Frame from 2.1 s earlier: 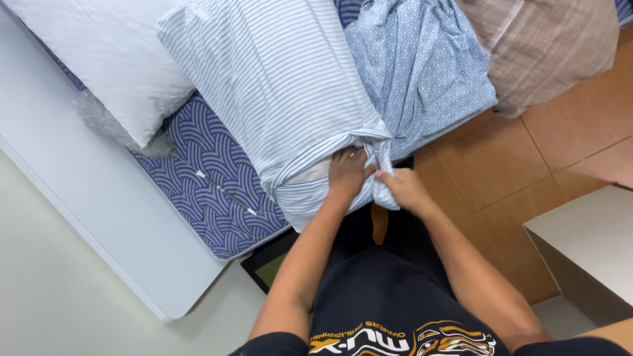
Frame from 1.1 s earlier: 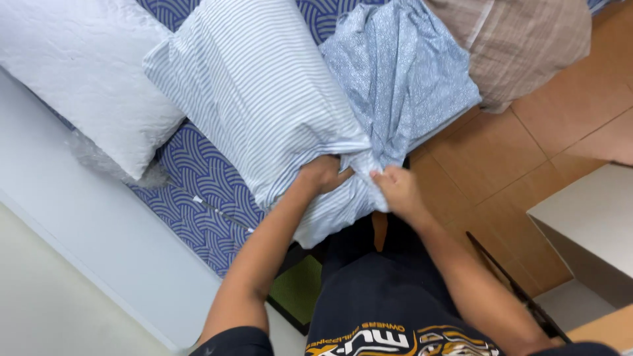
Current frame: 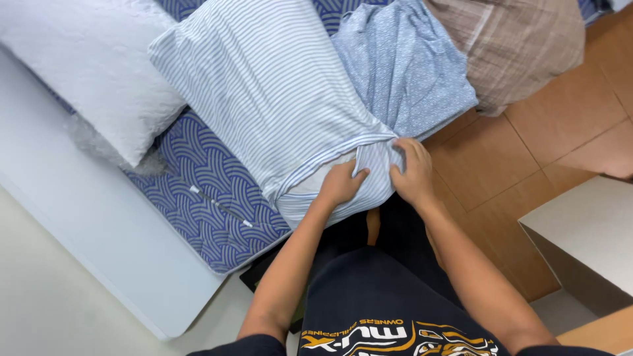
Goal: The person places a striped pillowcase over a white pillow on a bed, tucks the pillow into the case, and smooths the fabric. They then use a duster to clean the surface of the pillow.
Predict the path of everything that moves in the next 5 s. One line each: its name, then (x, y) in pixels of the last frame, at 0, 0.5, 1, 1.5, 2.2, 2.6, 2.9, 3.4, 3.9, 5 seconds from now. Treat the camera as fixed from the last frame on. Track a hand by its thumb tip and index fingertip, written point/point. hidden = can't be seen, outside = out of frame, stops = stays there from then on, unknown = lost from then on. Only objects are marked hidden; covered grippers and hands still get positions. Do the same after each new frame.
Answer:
pillow in blue-striped pillowcase: (275, 99) (278, 110) (288, 110) (290, 125) (274, 120) (275, 119) (273, 117) (270, 120) (281, 115) (277, 122)
left hand: (369, 166)/(366, 161) (299, 192)/(298, 180) (305, 195)/(296, 195) (296, 203)/(284, 197) (376, 184)/(367, 183) (354, 169)/(355, 162) (363, 187)/(352, 175) (313, 183)/(298, 175) (301, 199)/(296, 194) (298, 194)/(290, 200)
right hand: (391, 163)/(398, 142) (385, 154)/(385, 155) (362, 160)/(370, 156) (378, 166)/(384, 146) (379, 160)/(381, 138) (372, 138)/(373, 131) (376, 150)/(379, 144) (359, 164)/(351, 151) (386, 148)/(386, 150) (328, 197)/(323, 174)

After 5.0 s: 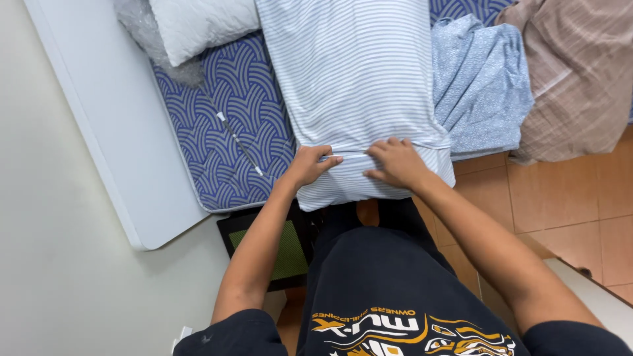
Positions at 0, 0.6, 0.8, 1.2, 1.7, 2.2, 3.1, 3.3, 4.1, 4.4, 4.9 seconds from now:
pillow in blue-striped pillowcase: (354, 79) (365, 80) (362, 83) (354, 81) (358, 75) (358, 77) (344, 57) (319, 19) (370, 68) (331, 68) (326, 89)
left hand: (343, 159)/(328, 162) (326, 176)/(314, 161) (324, 169)/(318, 157) (314, 162)/(310, 169) (374, 173)/(364, 158) (415, 146)/(409, 142) (283, 121)/(301, 111) (286, 138)/(304, 128) (299, 133)/(302, 138) (247, 141)/(253, 138) (305, 129)/(289, 122)
right hand: (367, 174)/(369, 151) (431, 158)/(440, 149) (437, 146)/(444, 144) (431, 141)/(436, 147) (444, 130)/(443, 125) (437, 143)/(437, 142) outside/(391, 11) (176, 100)/(198, 53) (380, 124)/(369, 137) (355, 139)/(357, 149) (340, 125)/(326, 112)

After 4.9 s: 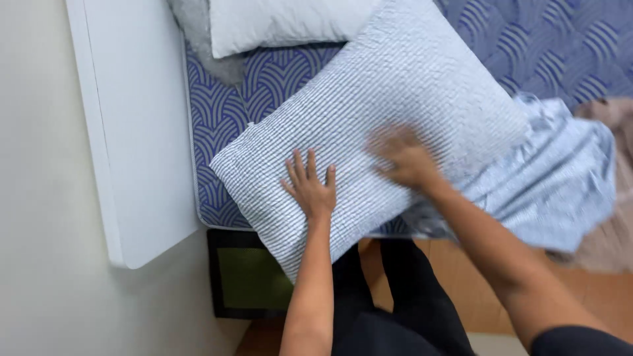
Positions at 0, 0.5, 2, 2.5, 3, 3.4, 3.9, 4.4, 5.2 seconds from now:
pillow in blue-striped pillowcase: (371, 133) (359, 136) (350, 132) (353, 104) (358, 131) (377, 136) (381, 134) (381, 119) (387, 115)
left hand: (330, 167)/(314, 150) (287, 169)/(258, 166) (251, 154)/(237, 152) (290, 102)/(285, 92) (265, 174)/(254, 171) (337, 176)/(317, 158) (394, 172)/(376, 152) (306, 230)/(309, 220) (359, 179)/(343, 177)
right hand: (374, 179)/(362, 159) (465, 85)/(484, 70) unknown

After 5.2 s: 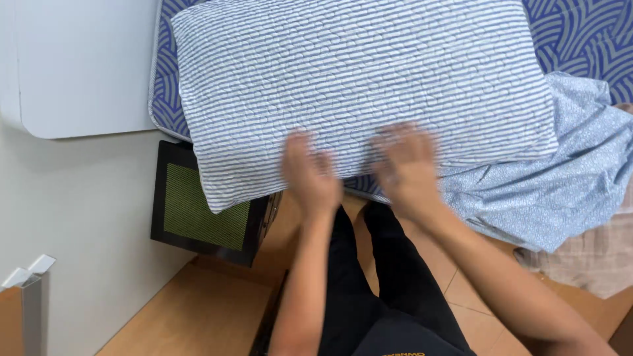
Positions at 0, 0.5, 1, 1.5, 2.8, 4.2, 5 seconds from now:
pillow in blue-striped pillowcase: (361, 84) (355, 89) (360, 75) (389, 111) (397, 113) (229, 26) (259, 46)
white quilted pillow: hidden hidden hidden hidden hidden outside (509, 31)
left hand: (299, 153)/(281, 142) (217, 210)/(203, 209) (290, 114)/(265, 86) (343, 90)/(329, 66) (234, 157)/(251, 154) (304, 111)/(296, 76) (355, 97)/(351, 84)
right hand: (403, 153)/(410, 131) (514, 93)/(537, 73) (427, 88)/(442, 53) (367, 101)/(376, 66) (568, 118)/(561, 128) outside/(463, 3) (583, 75)/(570, 69)

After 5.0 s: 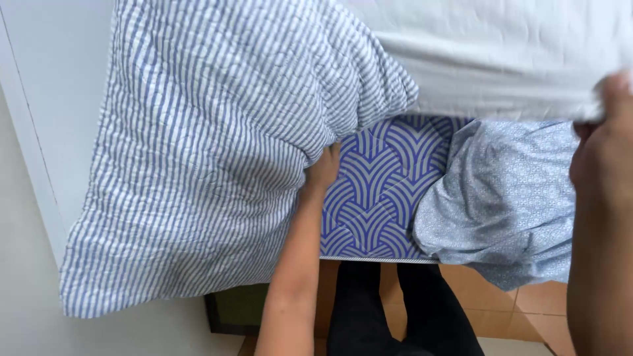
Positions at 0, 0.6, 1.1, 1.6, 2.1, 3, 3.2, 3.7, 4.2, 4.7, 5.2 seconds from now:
pillow in blue-striped pillowcase: (223, 148) (165, 129) stops
white quilted pillow: (500, 54) (449, 70) (447, 69) (471, 49) outside (334, 195) (355, 161) (302, 270) (233, 341) (240, 297) (244, 285)
grey fluffy duster: hidden (283, 121) (355, 92) (455, 163) outside outside (338, 257) outside (480, 258) (527, 217) (441, 173)
left hand: (342, 150)/(333, 136) (261, 107)/(257, 119) (373, 114)/(383, 125) (335, 118)/(350, 112) (489, 243)/(418, 129) (190, 273)/(213, 238) (305, 284)/(301, 260) (232, 323)/(278, 268) outside/(174, 301) (135, 344)/(180, 291) (185, 323)/(152, 290)
right hand: (607, 92)/(585, 82) (547, 138)/(538, 155) (540, 128)/(537, 131) (547, 321)/(529, 309) outside outside (447, 325)/(430, 302) outside outside/(464, 347) (489, 291)/(481, 283) (442, 265)/(434, 251)

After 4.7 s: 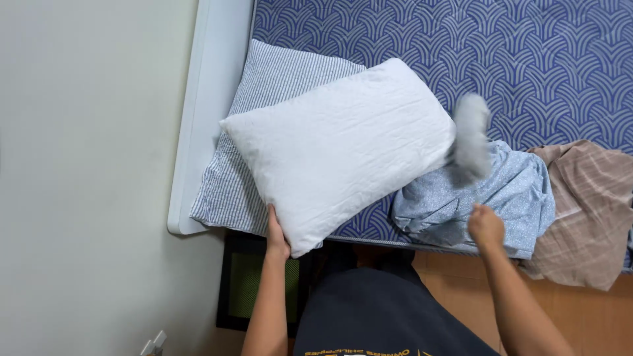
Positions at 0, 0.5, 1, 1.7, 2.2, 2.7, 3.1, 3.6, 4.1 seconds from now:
white quilted pillow: (336, 148) (336, 149) (343, 149) (354, 134) (341, 131) (350, 125) (346, 131) (353, 149) (353, 149)
grey fluffy duster: (473, 153) (423, 131) (238, 262) (288, 219) (368, 149) (450, 149) (468, 183) (330, 195) (316, 279)
left hand: (266, 204)/(282, 199) (289, 204)/(263, 203) (308, 203)/(270, 187) (284, 179)/(301, 180) (254, 170)/(274, 156) (279, 155)/(298, 138) (271, 163)/(289, 149) (262, 193)/(287, 196) (218, 243)/(222, 244)
right hand: (469, 208)/(467, 215) (436, 191)/(431, 190) (355, 215)/(345, 210) (390, 234)/(390, 233) (419, 216)/(413, 219) (446, 227)/(437, 232) (448, 235)/(444, 241) (390, 227)/(388, 227) (382, 269)/(392, 269)

